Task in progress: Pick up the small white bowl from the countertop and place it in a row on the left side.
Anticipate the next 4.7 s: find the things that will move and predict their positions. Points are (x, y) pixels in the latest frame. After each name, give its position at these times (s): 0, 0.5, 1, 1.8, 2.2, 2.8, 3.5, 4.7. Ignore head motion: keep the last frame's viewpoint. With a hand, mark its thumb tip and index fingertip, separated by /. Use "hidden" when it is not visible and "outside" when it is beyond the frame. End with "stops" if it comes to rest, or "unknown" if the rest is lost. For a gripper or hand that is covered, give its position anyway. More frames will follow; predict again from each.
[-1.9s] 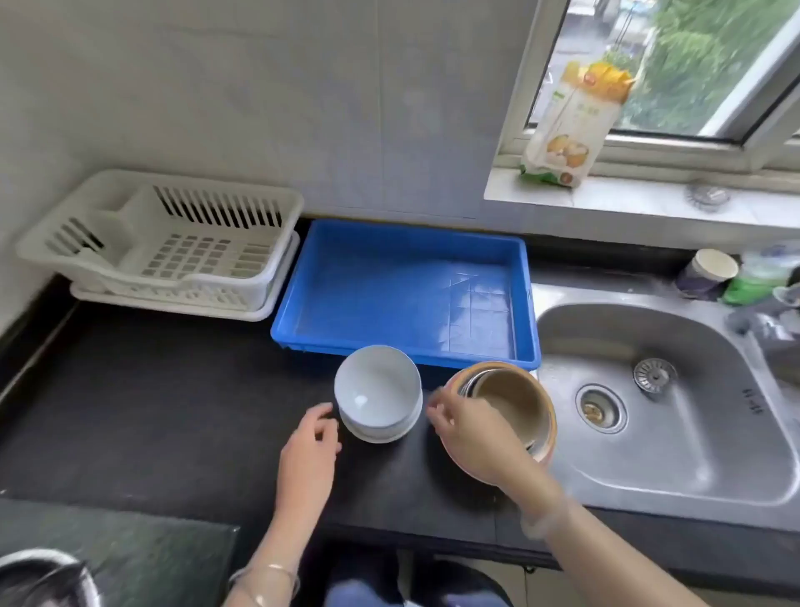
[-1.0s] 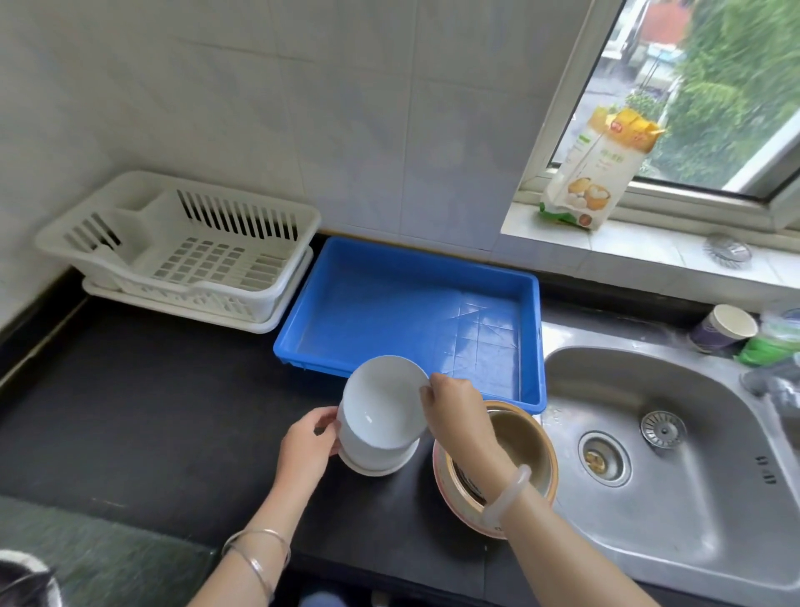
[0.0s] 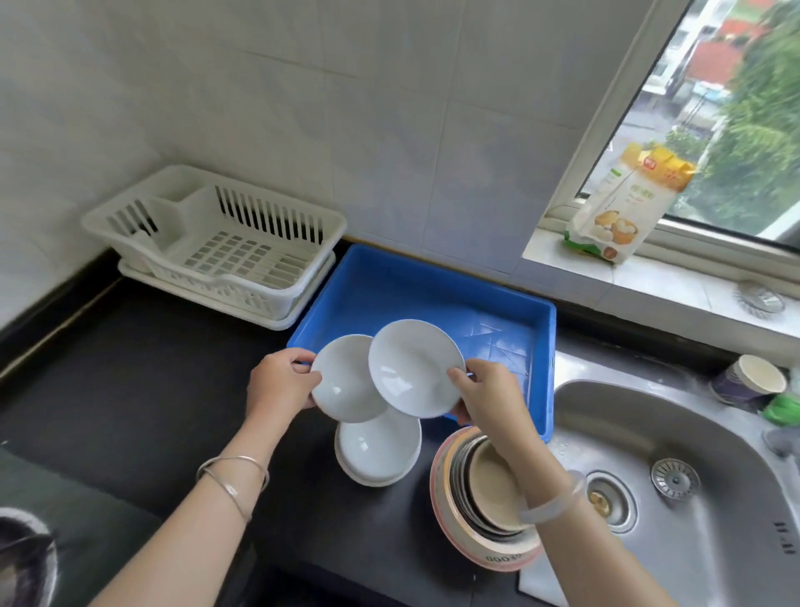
small white bowl: (416, 368) (287, 260) (183, 280) (87, 310) (92, 311) (85, 306) stops
small white bowl: (351, 378) (224, 287) (118, 328) (14, 366) (23, 365) stops
left hand: (316, 374)/(321, 358) (188, 291)/(182, 274) (79, 346)/(69, 334) outside (1, 392)/outside (7, 383)/outside (63, 392)/(59, 384) (330, 430)/(340, 419)
right hand: (455, 372)/(456, 393) (327, 264)/(320, 279) (229, 280)/(219, 288) (123, 314)/(122, 311) (125, 317)/(128, 313) (112, 318)/(122, 318) (136, 310)/(135, 315) (418, 413)/(418, 412)

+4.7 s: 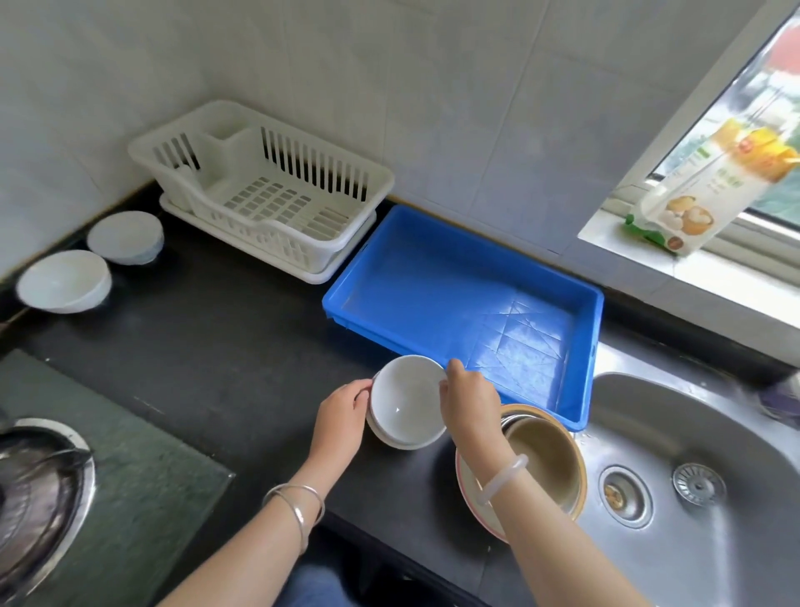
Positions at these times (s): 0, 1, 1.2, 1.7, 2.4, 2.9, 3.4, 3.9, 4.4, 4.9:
small white bowl: (410, 399) (436, 348) (399, 322) (237, 305) (203, 291) (193, 282) (173, 265) stops
small white bowl: (400, 444) (390, 370) (342, 343) (168, 349) (128, 334) (123, 327) (117, 317) stops
left hand: (362, 388)/(372, 379) (362, 349)/(369, 344) (309, 334)/(312, 321) (129, 374)/(121, 357) (105, 359)/(90, 354) (106, 352)/(97, 350) (102, 339)/(92, 339) (108, 346)/(100, 348) (199, 347)/(210, 337) (373, 389)/(373, 371)
right hand: (452, 382)/(453, 381) (476, 352)/(472, 352) (439, 327)/(434, 322) (275, 306)/(280, 295) (233, 299)/(243, 289) (215, 299)/(234, 286) (195, 279)/(215, 266) (194, 268)/(209, 269) (282, 286)/(271, 293) (448, 386)/(449, 382)

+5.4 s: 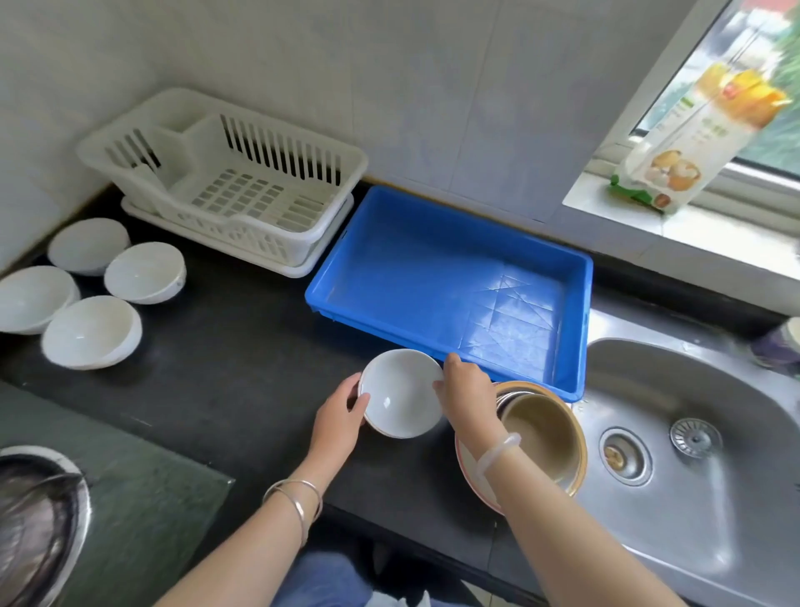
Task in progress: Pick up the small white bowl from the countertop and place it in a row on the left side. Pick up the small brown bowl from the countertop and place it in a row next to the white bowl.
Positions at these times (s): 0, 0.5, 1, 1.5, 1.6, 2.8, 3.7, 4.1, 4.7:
small white bowl: (402, 393) (415, 380) (401, 352) (281, 333) (263, 329) (219, 306) (206, 300) stops
wider white bowl: hidden (389, 417) (356, 379) (215, 386) (196, 390) (159, 372) stops
left hand: (365, 393)/(364, 373) (364, 389)/(366, 370) (316, 380)/(318, 364) (166, 417)/(161, 404) (145, 423)/(142, 411) (124, 409)/(122, 399) (147, 417)/(137, 413) (312, 388)/(323, 381) (506, 421)/(507, 398)
right hand: (441, 378)/(450, 373) (459, 371)/(459, 369) (444, 347)/(438, 336) (314, 326)/(313, 313) (294, 325)/(295, 309) (240, 321)/(257, 306) (247, 318)/(247, 312) (361, 340)/(348, 345) (570, 444)/(579, 438)

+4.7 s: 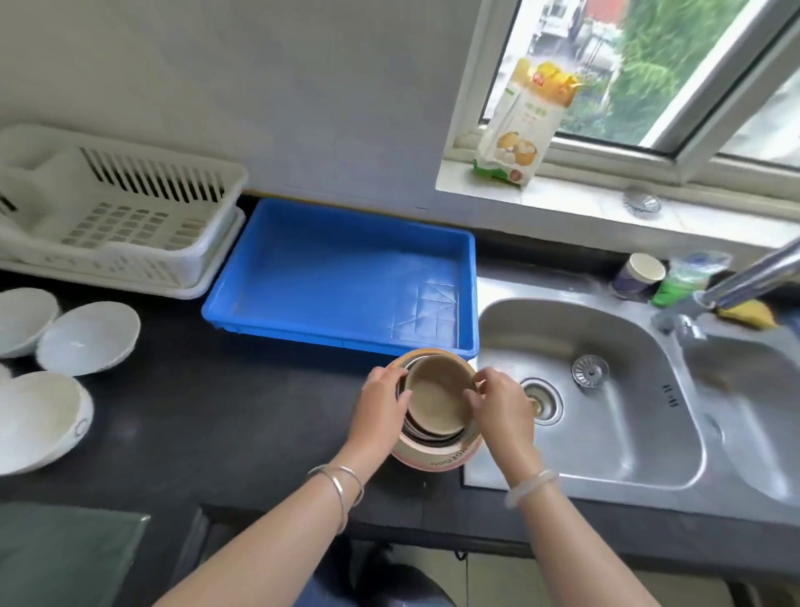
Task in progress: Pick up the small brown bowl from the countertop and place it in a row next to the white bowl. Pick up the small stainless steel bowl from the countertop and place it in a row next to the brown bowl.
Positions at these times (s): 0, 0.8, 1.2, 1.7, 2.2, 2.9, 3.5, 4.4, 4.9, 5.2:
small brown bowl: (440, 395) (459, 390) (477, 375) (377, 331) (210, 360) (161, 362) stops
small brown bowl: hidden (424, 409) (434, 397) (317, 359) (155, 430) (131, 437) (123, 437) stops
small stainless steel bowl: hidden hidden hidden (430, 393) (430, 393) (430, 393) (430, 393) (430, 393) (438, 396) (459, 391)
left hand: (408, 383)/(407, 364) (407, 377)/(408, 381) (406, 361)/(406, 372) (271, 356)/(275, 362) (92, 453)/(107, 452) (79, 463)/(83, 461) (75, 470)/(86, 451) (399, 390)/(399, 370) (394, 379)/(398, 376) (405, 390)/(400, 391)
right hand: (468, 391)/(475, 384) (492, 383)/(498, 388) (506, 373)/(509, 374) (411, 331)/(412, 333) (250, 355)/(252, 354) (197, 363)/(200, 358) (210, 363)/(212, 360) (466, 383)/(466, 384) (476, 387)/(480, 390) (497, 398)/(500, 400)

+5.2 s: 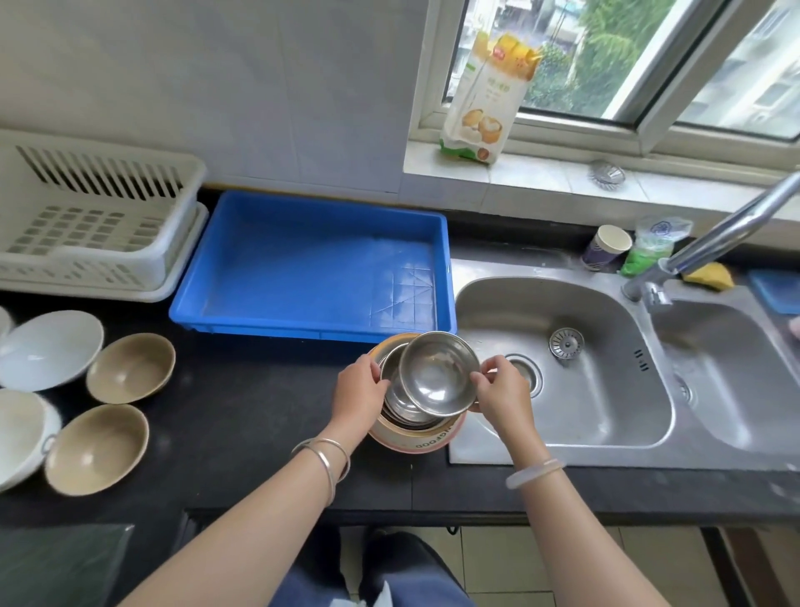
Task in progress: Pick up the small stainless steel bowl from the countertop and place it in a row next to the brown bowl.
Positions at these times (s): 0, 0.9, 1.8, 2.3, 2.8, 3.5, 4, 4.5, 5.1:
small stainless steel bowl: (439, 373) (360, 337) (218, 376) (215, 373) stops
small stainless steel bowl: (402, 394) (307, 368) (190, 462) (188, 461) (191, 459) (183, 462) stops
small stainless steel bowl: hidden (407, 384) (407, 384) (407, 384) (407, 384) (407, 384) (407, 384) (423, 379) (440, 377)
left hand: (386, 376)/(380, 378) (267, 378)/(264, 379) (145, 498)/(141, 501) (143, 490)/(141, 488) (135, 489)/(137, 479) (291, 380)/(296, 374) (379, 377)/(374, 366) stops
right hand: (476, 376)/(479, 379) (396, 339)/(394, 333) (258, 377)/(255, 369) (252, 371)/(253, 366) (252, 368)/(253, 363) (429, 358)/(425, 356) (436, 383)/(453, 367) (459, 363)/(460, 363) (476, 372)/(473, 383)

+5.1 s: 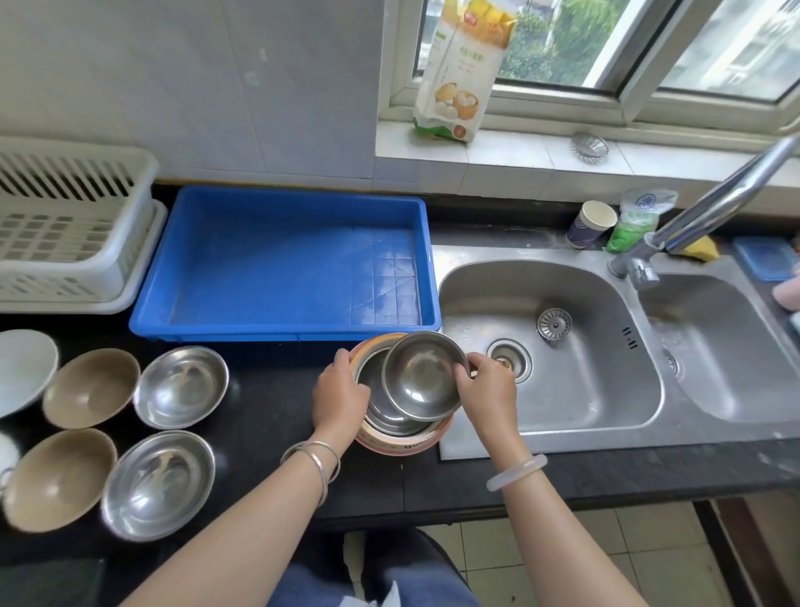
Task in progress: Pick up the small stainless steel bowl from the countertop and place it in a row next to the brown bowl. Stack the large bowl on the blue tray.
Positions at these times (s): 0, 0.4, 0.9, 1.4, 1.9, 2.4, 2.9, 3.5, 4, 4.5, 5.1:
small stainless steel bowl: (425, 375) (432, 367) (433, 351) (314, 352) (270, 379) (269, 376) stops
stainless steel bowl: (386, 400) (392, 398) (373, 363) (278, 442) (265, 473) (269, 465) (265, 465) (262, 468) (248, 460) stops
large orange-rimmed bowl: (399, 390) (399, 390) (399, 390) (399, 390) (399, 390) (399, 390) (399, 390) (399, 390) (396, 386) (376, 393) (411, 371)
left hand: (361, 382)/(357, 367) (358, 367)/(358, 360) (337, 341)/(339, 344) (224, 434)/(228, 427) (215, 458)/(226, 452) (218, 445)/(234, 429) (214, 451)/(234, 420) (215, 443)/(235, 415) (328, 386)/(328, 368) (325, 385)/(334, 370) (352, 356)/(363, 347)
right hand: (463, 366)/(460, 378) (467, 361)/(463, 373) (464, 346)/(459, 349) (343, 340)/(342, 342) (317, 361)/(314, 363) (308, 357)/(310, 352) (311, 360)/(308, 355) (301, 365)/(299, 372) (439, 374)/(440, 353) (426, 392)/(427, 391) (470, 379)/(467, 382)

